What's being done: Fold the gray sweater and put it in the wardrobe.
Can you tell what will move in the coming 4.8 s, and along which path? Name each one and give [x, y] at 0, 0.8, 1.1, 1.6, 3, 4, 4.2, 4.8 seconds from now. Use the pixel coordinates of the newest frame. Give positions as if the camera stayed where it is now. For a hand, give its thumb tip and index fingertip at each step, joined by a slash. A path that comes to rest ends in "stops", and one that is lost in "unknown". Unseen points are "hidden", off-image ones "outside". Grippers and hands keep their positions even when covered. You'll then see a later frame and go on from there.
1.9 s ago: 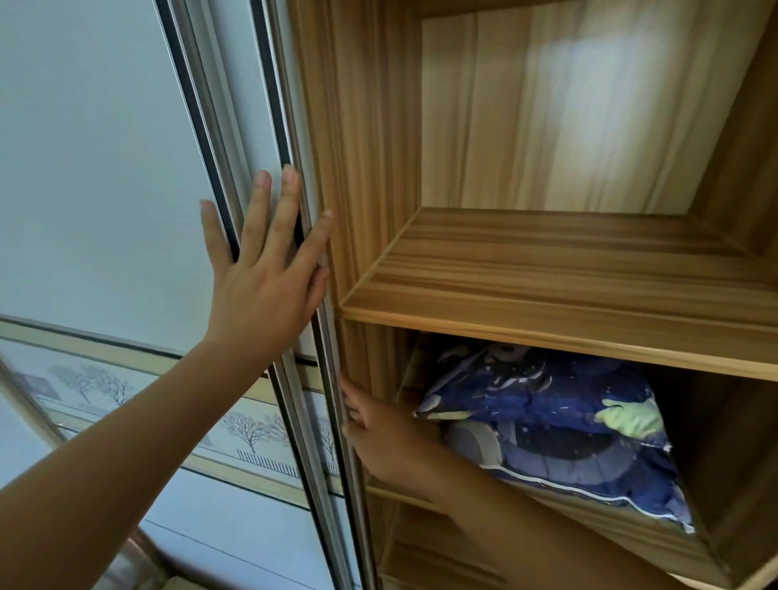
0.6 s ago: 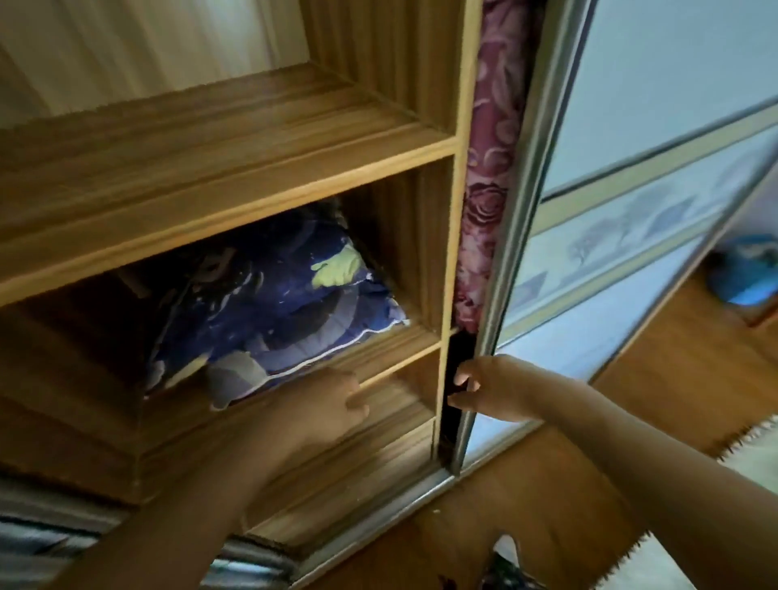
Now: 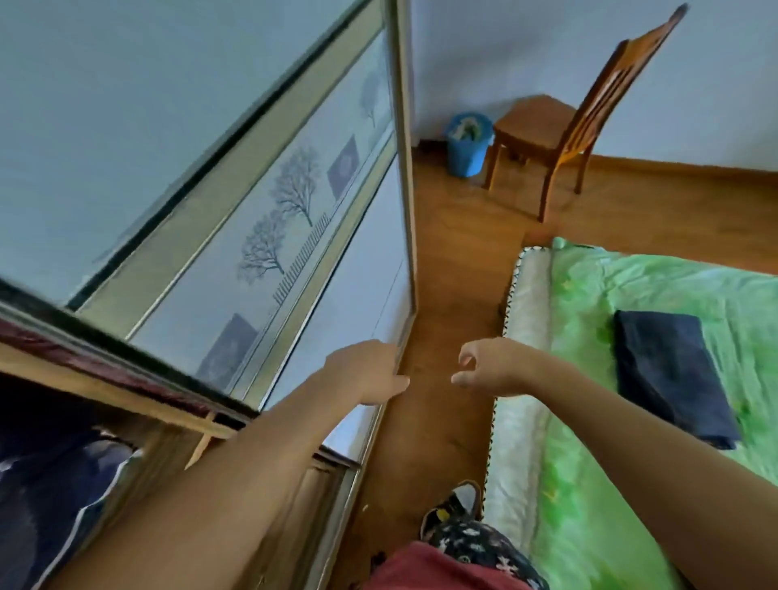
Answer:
folded dark gray sweater: [672, 375] [672, 375] [672, 375] [667, 374] [585, 309] [331, 579] outside outside
left hand: [407, 374]/[395, 358] [658, 337]/[662, 323] [679, 331]/[684, 320] [672, 332]/[663, 315] [538, 288]/[504, 268] outside/[202, 579] outside unknown
right hand: [449, 376]/[461, 364] [729, 401]/[736, 416] [750, 400]/[751, 424] [701, 412]/[707, 454] [639, 288]/[642, 272] [355, 531]/[339, 470] outside/[261, 536] outside

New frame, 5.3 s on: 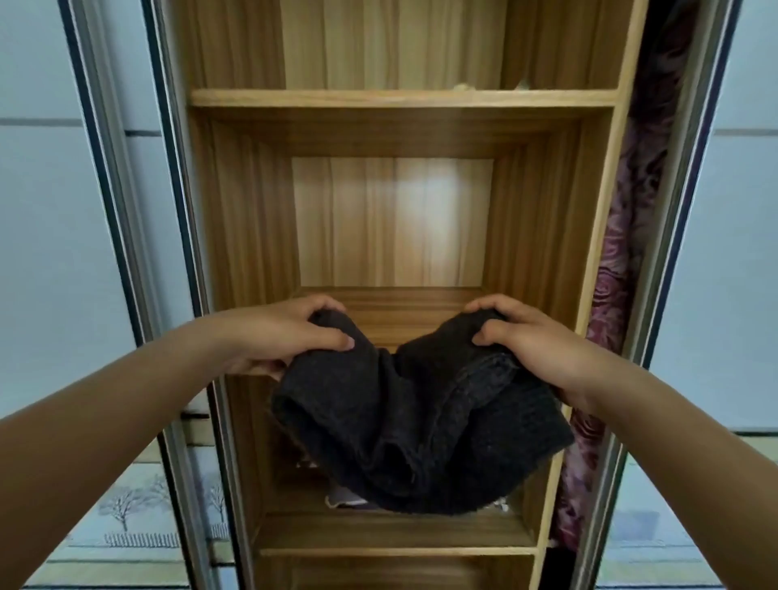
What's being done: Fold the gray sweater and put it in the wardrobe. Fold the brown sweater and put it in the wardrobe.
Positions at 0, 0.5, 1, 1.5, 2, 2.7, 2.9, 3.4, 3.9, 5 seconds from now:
folded dark gray sweater: [419, 414] [413, 335] [413, 320] [428, 297] [433, 285] [431, 278] [430, 281] [430, 281] [430, 281] hidden
left hand: [357, 338]/[354, 316] [340, 304]/[337, 286] [398, 339]/[387, 303] [416, 311]/[403, 287] [424, 297]/[410, 276] [417, 308]/[404, 283] [413, 309]/[403, 298] [424, 327]/[411, 324] [527, 390]/[515, 381] unknown
right hand: [470, 337]/[456, 314] [482, 302]/[472, 297] [428, 342]/[430, 305] [446, 310]/[448, 286] [451, 296]/[452, 277] [452, 302]/[460, 286] [445, 311]/[450, 312] [476, 340]/[488, 340] [583, 443]/[603, 441] unknown

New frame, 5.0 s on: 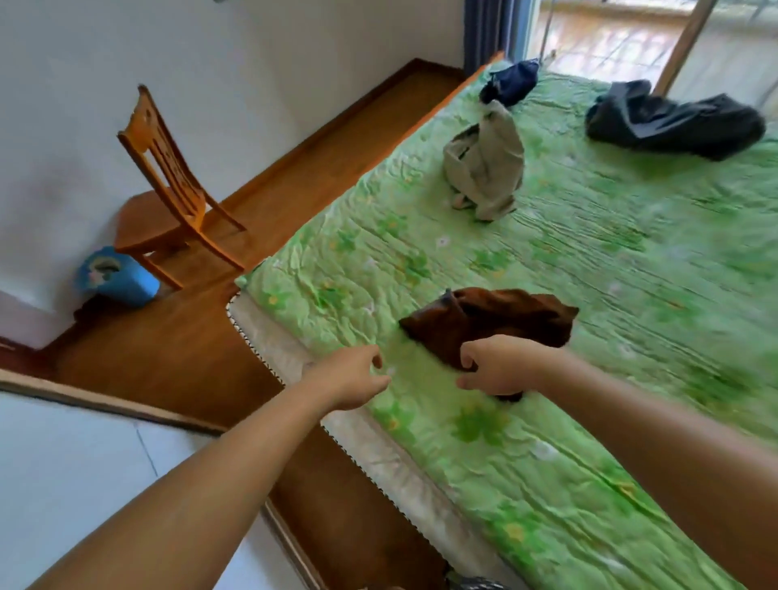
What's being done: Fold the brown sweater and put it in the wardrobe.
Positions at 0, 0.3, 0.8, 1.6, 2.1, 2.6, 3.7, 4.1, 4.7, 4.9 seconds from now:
brown sweater with gray trim: [489, 320] [489, 320] [489, 320] [495, 314] [510, 266] [546, 217] [579, 263] [592, 153] [684, 61] [623, 159]
left hand: [389, 375]/[378, 364] [448, 358]/[443, 347] [465, 335]/[461, 331] [440, 332]/[441, 325] [472, 199]/[469, 201] [634, 62]/[615, 69] [536, 103]/[526, 109] outside outside outside
right hand: [454, 381]/[468, 366] [513, 377]/[531, 371] [520, 353]/[538, 357] [519, 355]/[516, 353] [582, 277]/[596, 277] [599, 207]/[607, 224] [761, 269]/[774, 259] outside unknown

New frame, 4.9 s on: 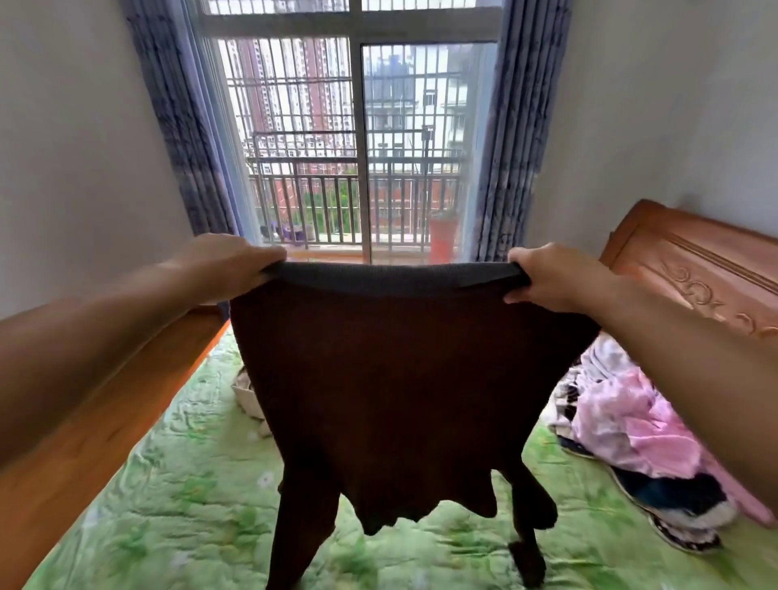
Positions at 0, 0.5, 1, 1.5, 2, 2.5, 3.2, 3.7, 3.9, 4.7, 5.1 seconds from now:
brown sweater with gray trim: [401, 389] [412, 545] [413, 367] [424, 291] [431, 508] [430, 568] outside outside [426, 582] [427, 573] [440, 563]
left hand: [278, 273]/[276, 260] [307, 485]/[300, 481] [313, 263]/[324, 266] [318, 240]/[328, 236] [340, 533]/[352, 532] outside outside [472, 544]/[475, 513] [480, 540]/[480, 486] [478, 547]/[478, 490] [478, 547]/[479, 491]
right hand: [503, 302]/[520, 276] [518, 491]/[520, 485] [522, 276]/[511, 270] [539, 234]/[539, 231] [512, 550]/[508, 545] outside outside [531, 531]/[531, 494] [523, 511]/[518, 488] [529, 501]/[520, 495] [522, 480]/[544, 487]

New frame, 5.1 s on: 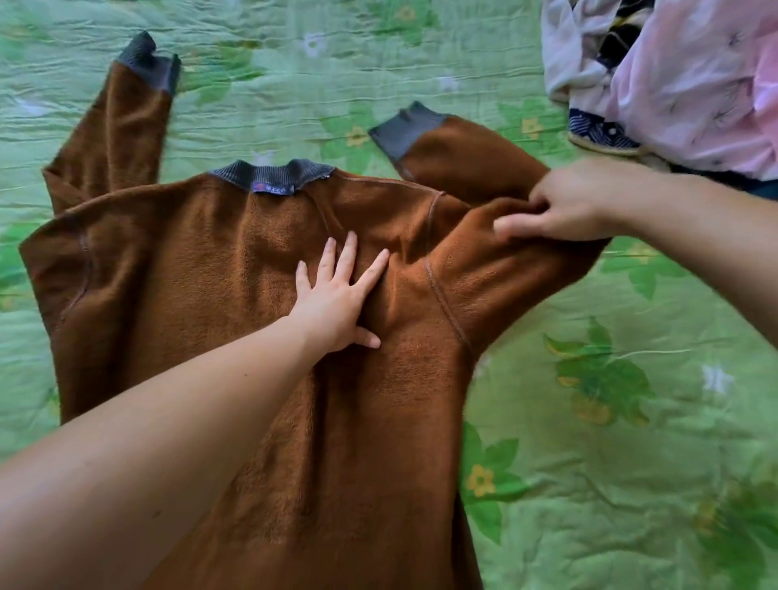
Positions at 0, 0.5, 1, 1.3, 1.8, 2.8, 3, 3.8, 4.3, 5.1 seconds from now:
brown sweater with gray trim: [286, 408] [282, 403] [285, 408] [298, 408] [289, 442] [273, 496] [260, 494] [274, 446] [271, 432] [283, 431]
left hand: [377, 344]/[383, 247] [376, 343]/[382, 247] [375, 342]/[382, 248] [376, 342]/[383, 249] [712, 447]/[687, 418] outside/[429, 580] outside [289, 497]/[291, 465] [386, 275]/[384, 245] [378, 535]/[376, 459]
right hand: [484, 224]/[531, 229] [590, 256]/[605, 255] [641, 316]/[632, 310] [658, 284]/[640, 279] [646, 343]/[662, 364] outside/[480, 585] outside [426, 461]/[406, 458] [458, 347]/[442, 342] [455, 534]/[463, 548]

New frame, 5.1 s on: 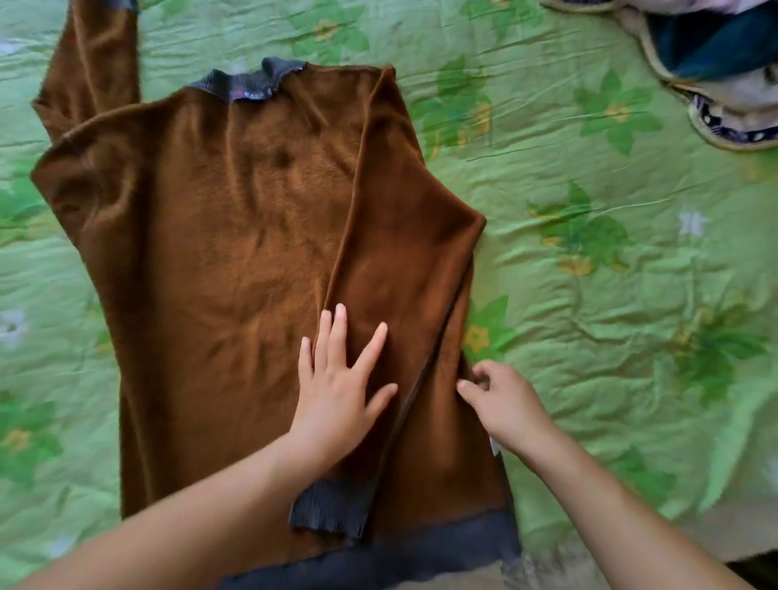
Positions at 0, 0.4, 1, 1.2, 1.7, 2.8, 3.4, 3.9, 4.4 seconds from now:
brown sweater with gray trim: [298, 316] [299, 312] [297, 322] [297, 322] [287, 324] [299, 304] [289, 297] [245, 305] [255, 303]
left hand: [392, 384]/[381, 323] [387, 404]/[369, 345] [354, 482]/[346, 422] [301, 480]/[291, 421] [321, 505]/[329, 489] [86, 231]/[85, 207] outside/[7, 172] outside [80, 333]/[140, 331]
right hand: [458, 380]/[465, 388] [466, 410]/[483, 424] [374, 473]/[358, 427] [366, 454]/[380, 409] [412, 483]/[395, 475] [112, 197]/[99, 165] [120, 166]/[111, 136] outside [201, 348]/[147, 372]

